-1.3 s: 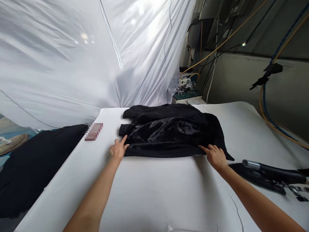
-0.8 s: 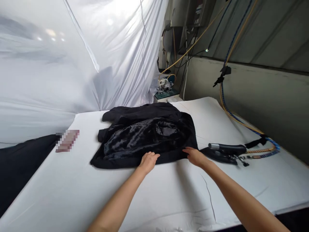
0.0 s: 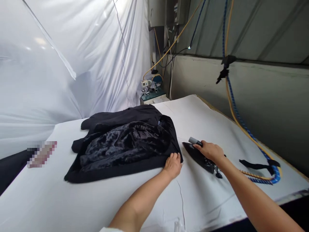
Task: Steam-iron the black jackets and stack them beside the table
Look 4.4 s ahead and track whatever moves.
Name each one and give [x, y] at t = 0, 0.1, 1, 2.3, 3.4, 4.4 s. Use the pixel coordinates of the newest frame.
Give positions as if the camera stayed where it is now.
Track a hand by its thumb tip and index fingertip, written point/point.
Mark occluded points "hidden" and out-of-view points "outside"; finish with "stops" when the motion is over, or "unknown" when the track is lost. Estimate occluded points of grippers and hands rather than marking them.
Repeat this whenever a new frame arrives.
black steam iron with grey handle: [203, 157] [203, 155] [172, 154] [125, 164] [80, 177] [71, 178]
left hand: [181, 162]/[180, 154] [183, 165]/[181, 154] [113, 170]/[112, 165] unknown
right hand: [194, 143]/[201, 146] [194, 143]/[201, 145] [164, 151]/[171, 147] [114, 166]/[125, 157] [66, 178]/[83, 168] [54, 176]/[73, 169]

